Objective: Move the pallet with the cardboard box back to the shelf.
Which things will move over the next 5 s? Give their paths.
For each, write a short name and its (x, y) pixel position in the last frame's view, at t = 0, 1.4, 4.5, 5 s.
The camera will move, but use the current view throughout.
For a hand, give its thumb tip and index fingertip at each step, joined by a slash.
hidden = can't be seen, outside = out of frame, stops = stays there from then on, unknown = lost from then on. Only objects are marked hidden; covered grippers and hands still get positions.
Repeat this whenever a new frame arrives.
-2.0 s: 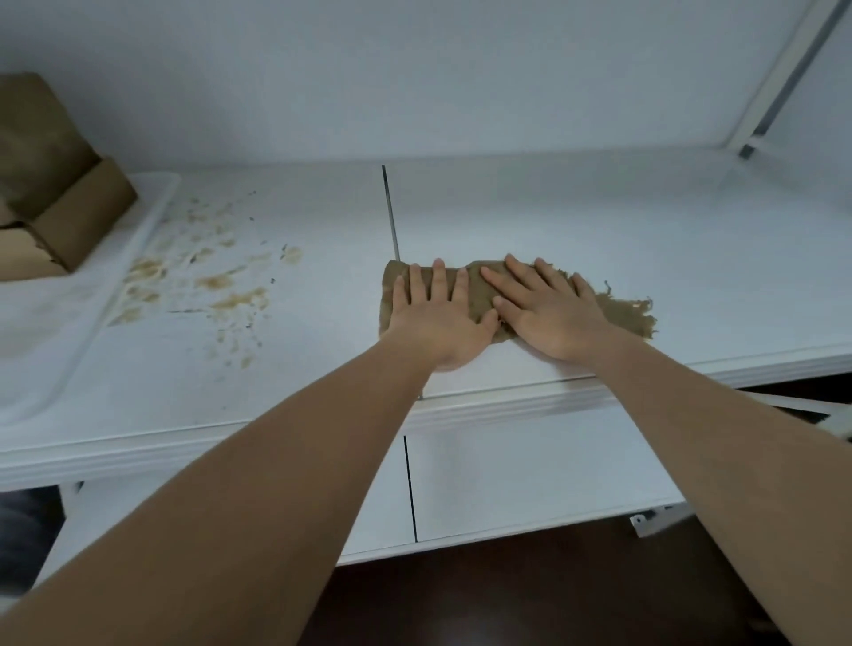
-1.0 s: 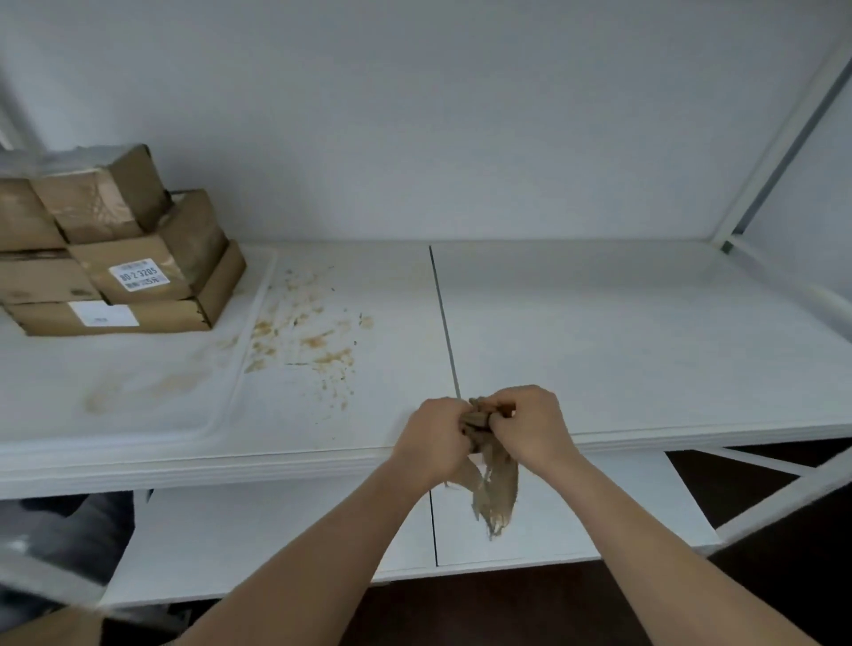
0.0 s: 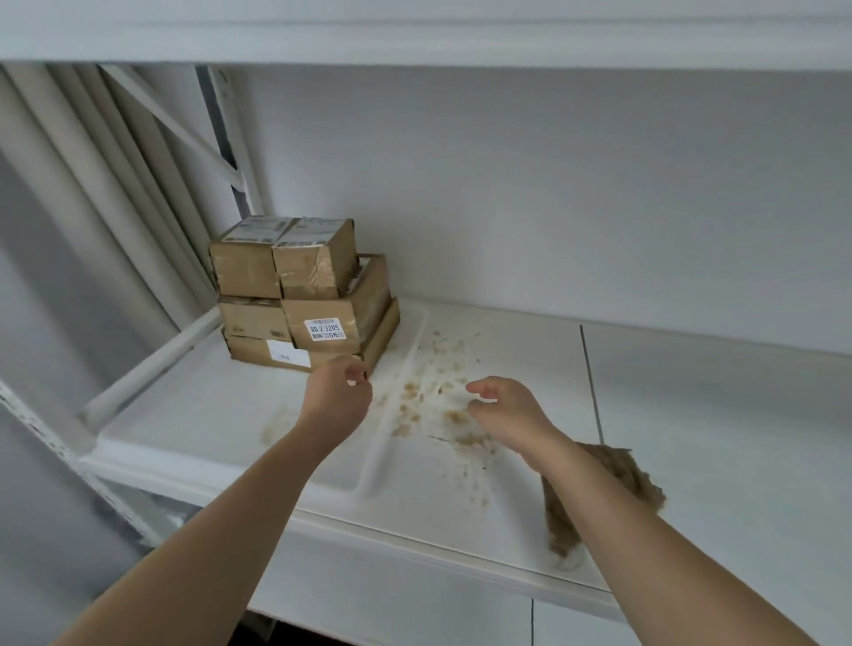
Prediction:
white tray with stacked cardboard boxes: (273, 382) (295, 384) (743, 459) outside
left hand: (358, 377)/(363, 363) (194, 365)/(189, 363) unknown
right hand: (473, 400)/(465, 382) (391, 398)/(398, 401) outside outside

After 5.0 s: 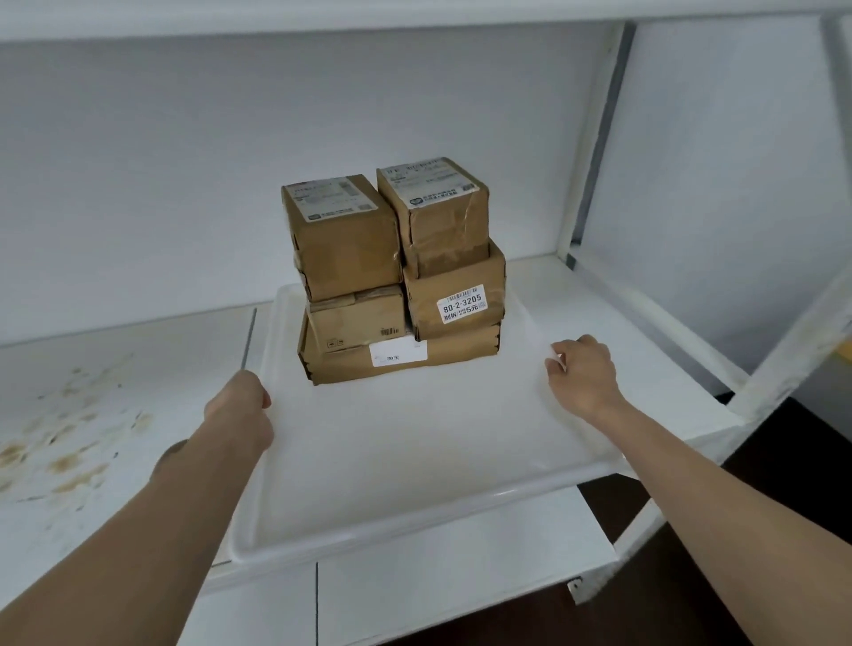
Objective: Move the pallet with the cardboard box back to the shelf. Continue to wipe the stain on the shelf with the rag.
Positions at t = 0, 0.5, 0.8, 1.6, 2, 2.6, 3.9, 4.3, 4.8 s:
brown frayed rag: (169, 458) (169, 458) (169, 458) (169, 458) (169, 458) (169, 458) (212, 479) (174, 466) (77, 411)
white tray with stacked cardboard boxes: (410, 389) (489, 377) (520, 368) (524, 361) (522, 361) (522, 361) (452, 354) stops
left hand: (262, 405)/(271, 398) (367, 380)/(375, 376) (423, 372)/(425, 370) (437, 372)/(436, 368) (435, 372)/(433, 371) (427, 369)/(414, 368) (159, 489)/(165, 499) (144, 447)/(143, 434) (12, 388)/(39, 389)
right hand: (554, 356)/(556, 345) (625, 346)/(623, 339) (647, 339)/(647, 338) (643, 335)/(640, 334) (641, 338)/(640, 340) (636, 344)/(632, 330) (237, 469)/(239, 433) (168, 392)/(171, 400) (49, 420)/(69, 405)

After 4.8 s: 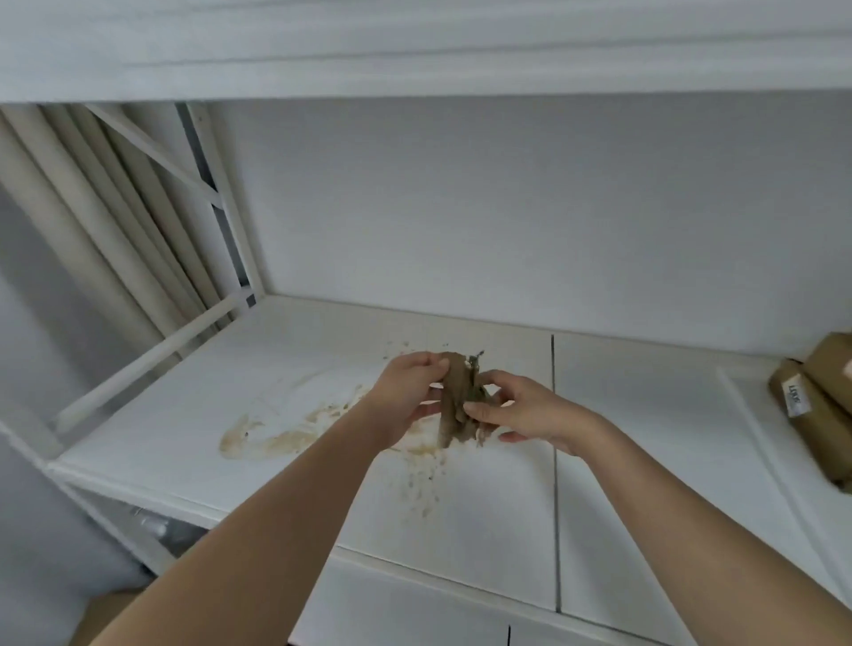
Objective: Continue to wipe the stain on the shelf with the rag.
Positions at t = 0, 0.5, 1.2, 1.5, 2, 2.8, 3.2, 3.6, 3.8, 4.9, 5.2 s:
brown frayed rag: (462, 397) (465, 458) (493, 432) (490, 416) (515, 368) (479, 349) (449, 344) (475, 345) (405, 339) (337, 325) (341, 327)
left hand: (447, 365)/(461, 371) (436, 421)/(445, 425) (355, 376)/(375, 366) (373, 370)/(374, 349) (385, 353)/(379, 330) (382, 358)/(380, 335) (382, 357)/(380, 335) (344, 354)/(342, 330) (313, 353)/(319, 326) (275, 366)/(272, 328) (275, 366)/(266, 328)
right hand: (463, 402)/(465, 391) (526, 455)/(520, 431) (475, 417)/(489, 390) (479, 414)/(481, 385) (494, 363)/(515, 345) (458, 348)/(471, 330) (428, 340)/(440, 323) (456, 339)/(471, 324) (384, 335)/(395, 317) (318, 322)/(336, 307) (324, 324)/(340, 308)

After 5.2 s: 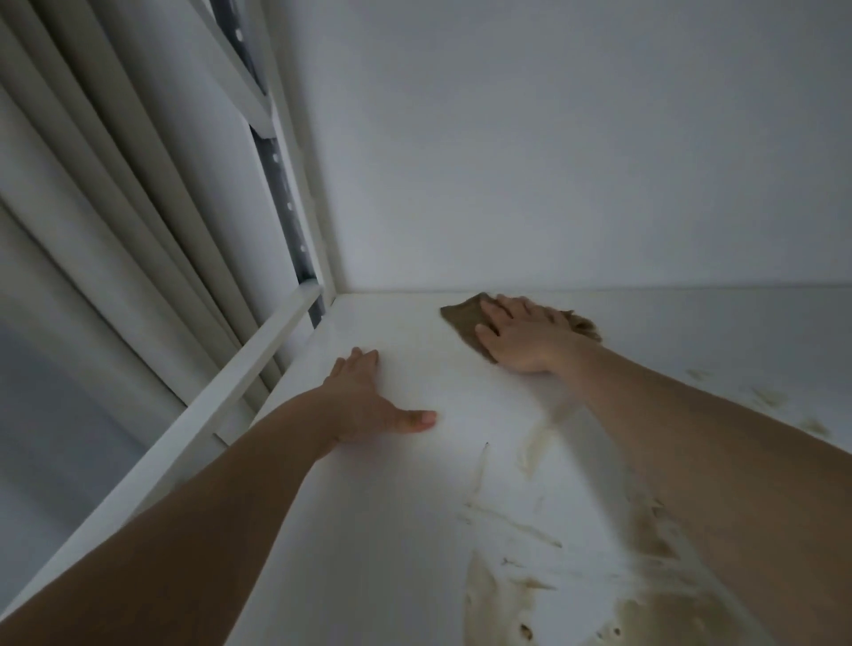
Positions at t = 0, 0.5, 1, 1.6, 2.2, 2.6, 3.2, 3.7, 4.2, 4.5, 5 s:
brown frayed rag: (510, 326) (461, 327) (426, 358) (518, 368) (658, 344) (618, 367) (772, 371) (840, 387) outside outside outside
left hand: (439, 418)/(377, 347) (406, 428)/(357, 351) (398, 422)/(335, 353) (413, 426)/(365, 379) (500, 366)/(477, 381) (520, 351)/(494, 361) (534, 355)/(473, 367) (696, 354)/(623, 369) (699, 360)/(644, 402) (698, 385)/(683, 359) (637, 410)/(633, 362)
right hand: (481, 325)/(486, 297) (433, 327)/(435, 299) (395, 363)/(391, 332) (484, 369)/(480, 334) (622, 337)/(617, 309) (596, 370)/(577, 338) (736, 369)/(720, 334) (810, 393)/(773, 353) (833, 391)/(793, 351) outside outside

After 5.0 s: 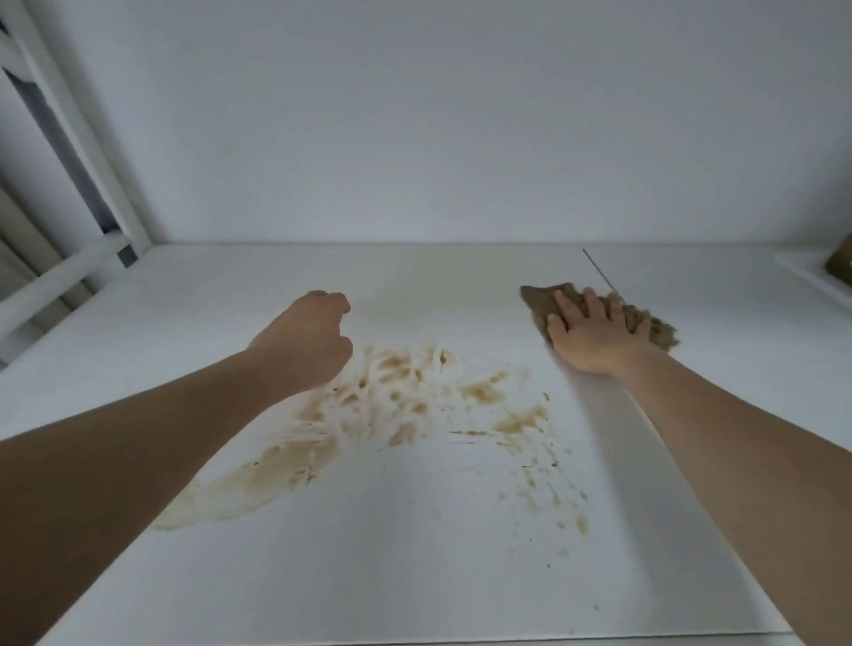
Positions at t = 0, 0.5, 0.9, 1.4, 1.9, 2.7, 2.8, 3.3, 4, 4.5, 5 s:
brown frayed rag: (590, 320) (552, 327) (444, 340) (379, 338) (346, 332) (327, 332) (333, 324) (294, 319) (192, 312) (262, 334) (297, 361)
left hand: (326, 328)/(346, 296) (229, 358)/(243, 326) (181, 405)/(197, 344) (192, 422)/(164, 365) (182, 411)/(153, 354) (153, 417)/(90, 359) (115, 419)/(55, 356) (76, 452)/(52, 370) (96, 446)/(31, 446) (88, 447)/(45, 407) (73, 422)/(15, 397)
right hand: (553, 316)/(561, 290) (517, 323)/(528, 297) (418, 340)/(418, 313) (345, 340)/(345, 312) (305, 332)/(312, 302) (287, 335)/(302, 305) (289, 325)/(311, 295) (254, 320)/(278, 291) (137, 321)/(162, 289) (216, 346)/(232, 311) (268, 367)/(273, 336)

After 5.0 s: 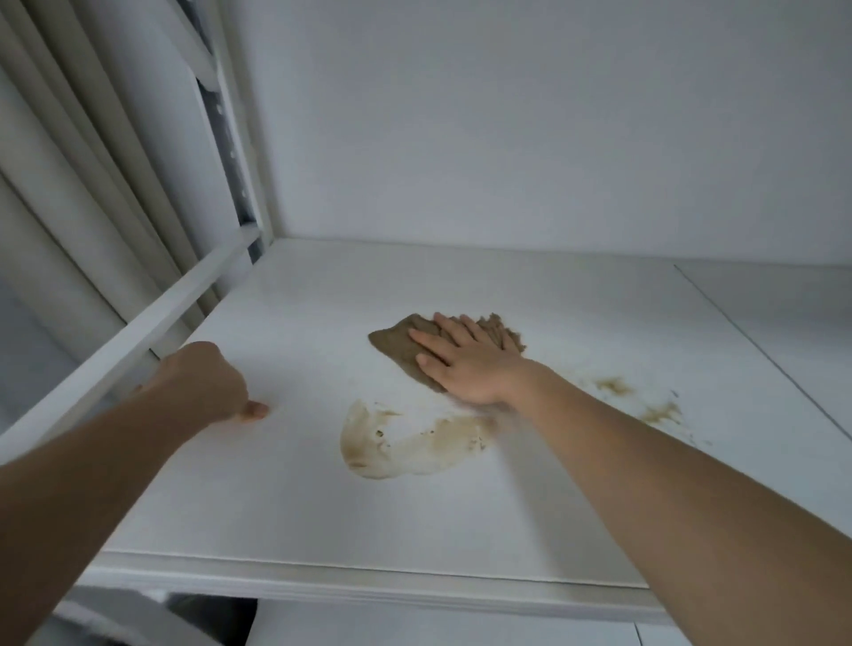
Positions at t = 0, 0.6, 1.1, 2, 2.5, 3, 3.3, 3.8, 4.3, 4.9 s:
brown frayed rag: (439, 348) (548, 348) (578, 361) (655, 362) (724, 359) (742, 409) (787, 395) (790, 467) (826, 491) (818, 456)
left hand: (269, 384)/(215, 361) (488, 428)/(419, 345) (560, 461)/(510, 345) (614, 487)/(571, 355) (601, 480)/(578, 343) (608, 461)/(586, 351) (647, 502)/(598, 421) (630, 531)/(606, 455) (619, 524)/(623, 477) (619, 512)/(599, 443)
right hand: (420, 351)/(414, 324) (522, 354)/(517, 324) (558, 366)/(546, 335) (627, 362)/(616, 331) (694, 360)/(688, 332) (726, 405)/(710, 369) (835, 366)/(766, 401) (836, 418)/(840, 405) (810, 465)/(781, 431) (803, 441)/(786, 395)

